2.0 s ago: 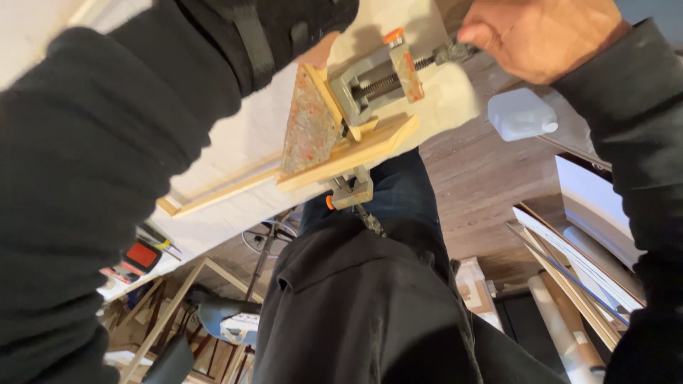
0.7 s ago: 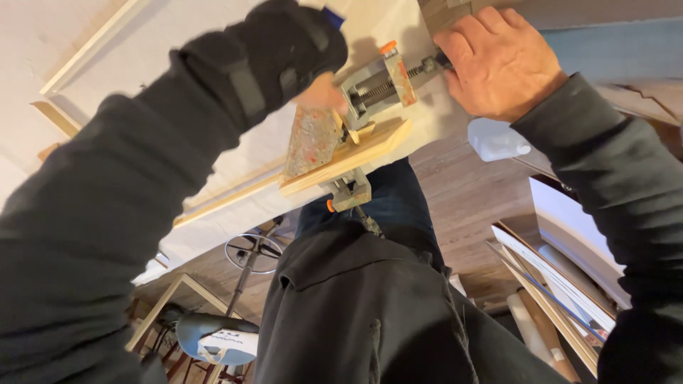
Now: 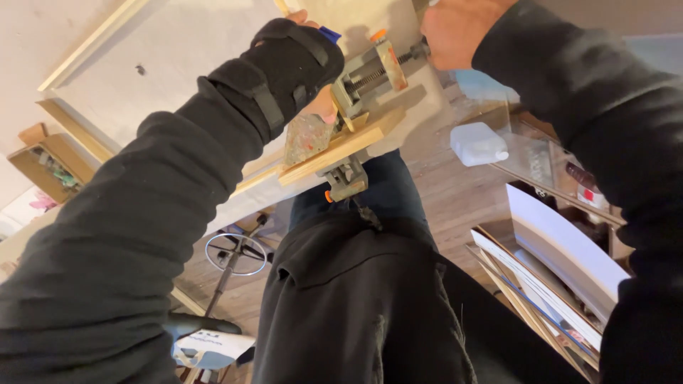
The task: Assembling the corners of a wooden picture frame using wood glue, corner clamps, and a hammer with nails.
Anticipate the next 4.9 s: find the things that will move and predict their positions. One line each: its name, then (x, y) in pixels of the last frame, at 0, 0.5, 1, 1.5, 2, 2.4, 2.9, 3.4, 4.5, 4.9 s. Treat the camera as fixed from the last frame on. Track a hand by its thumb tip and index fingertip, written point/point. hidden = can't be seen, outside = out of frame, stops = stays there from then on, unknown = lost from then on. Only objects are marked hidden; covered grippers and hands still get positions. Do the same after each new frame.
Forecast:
black clamp screw handle: (423, 49) (445, 63) stops
black clamp screw handle: (370, 218) (370, 218) (371, 222) (370, 216) (367, 216) (374, 233) hidden hidden (387, 219) (380, 215)
short mitered wood block: (344, 148) (344, 148) (344, 148) (344, 148) (344, 148) (344, 148) (342, 163) (317, 180) (308, 147) (305, 147)
thin wooden frame strip: (254, 178) (254, 178) (255, 218) (246, 218) (243, 210) (248, 207) (261, 201) (272, 196) (275, 178) (271, 174)
left hand: (319, 125)/(330, 75) (264, 180)/(260, 172) (258, 193)/(259, 186) (258, 197)/(257, 191) (261, 193)/(260, 187) (262, 191)/(261, 185) (264, 189)/(262, 185) (267, 185)/(264, 182) (259, 173)/(259, 171) (257, 170)/(256, 167)
right hand: (440, 57)/(444, 46) (403, 195)/(402, 187) (358, 213)/(370, 221) (364, 205)/(374, 207) (360, 207)/(372, 215) (357, 205)/(394, 173) (336, 189)/(373, 145) (340, 191)/(343, 167) (381, 219)/(380, 216) (368, 213)/(377, 216)

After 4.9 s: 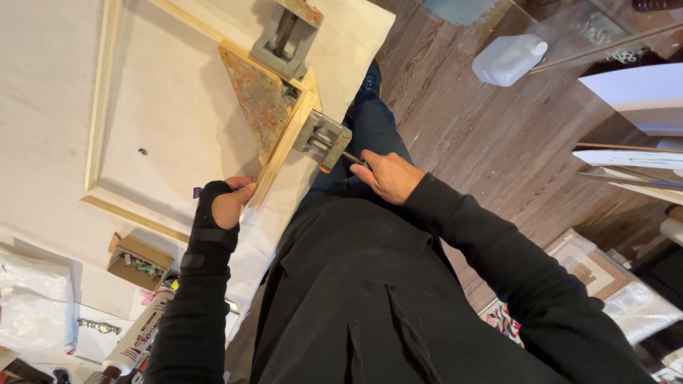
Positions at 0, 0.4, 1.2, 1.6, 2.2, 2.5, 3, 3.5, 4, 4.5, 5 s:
black clamp screw handle: (366, 165) (369, 165) (378, 176) (383, 182) stops
short mitered wood block: (284, 147) (286, 150) (286, 159) (278, 165) (285, 172) stops
thin wooden frame strip: (257, 180) (261, 179) (272, 179) (271, 184) (273, 192) stops
small nail: (142, 150) (142, 150) (142, 150) (142, 150) (142, 150) (156, 159) (204, 170) (284, 188) (349, 162) (362, 152) hidden
left hand: (253, 186)/(253, 185) (257, 188)/(257, 189) (263, 189)/(261, 188) (263, 193)/(260, 191) (239, 188)/(235, 186) (168, 167)/(148, 168) (178, 165)/(181, 165) (264, 199)/(259, 196) (338, 171)/(331, 169) (360, 167)/(350, 173) (357, 165)/(349, 161)
right hand: (354, 168)/(368, 169) (350, 176)/(370, 169) (307, 100)/(327, 86) (316, 100)/(309, 91) (339, 93)/(349, 98) (371, 129)/(379, 139) (344, 158)/(357, 162) (295, 175)/(293, 176) (359, 151)/(354, 152) (368, 130)/(371, 139) unknown

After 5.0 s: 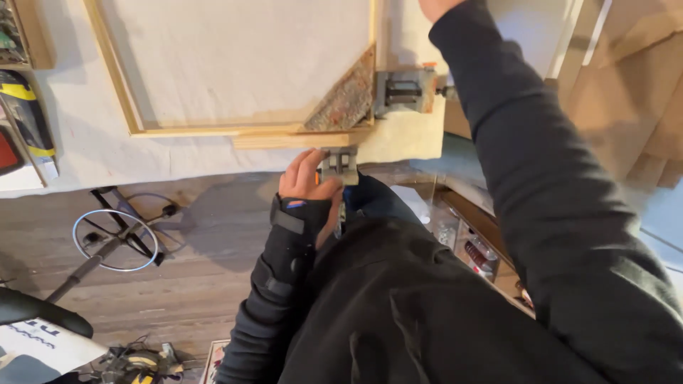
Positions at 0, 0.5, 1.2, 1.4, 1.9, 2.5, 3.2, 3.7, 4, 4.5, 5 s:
wooden-handled hammer: hidden hidden (420, 262) (426, 251) (426, 245) (419, 202) (389, 174) (408, 169) (433, 191) (396, 173) (388, 173)
left hand: (338, 190)/(338, 183) (335, 168)/(330, 169) (349, 137)/(345, 144) (352, 138)/(348, 141) (353, 138)/(348, 142) (348, 135)/(344, 143) (349, 135)/(345, 135) (350, 139)/(344, 136) (349, 168)/(332, 117) (349, 157)/(338, 111) (349, 159)/(337, 113)

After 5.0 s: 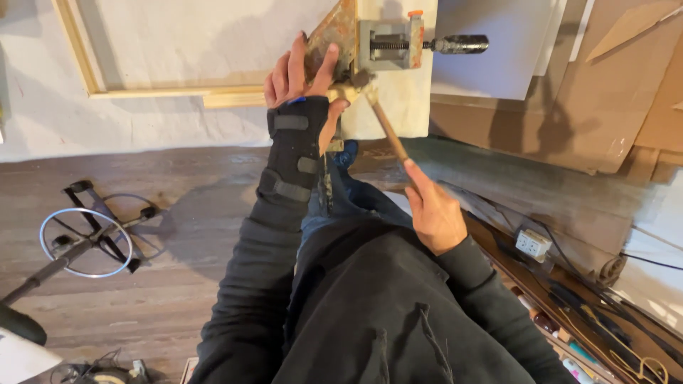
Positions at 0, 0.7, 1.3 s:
wooden-handled hammer: (385, 123) (385, 123) (404, 118)

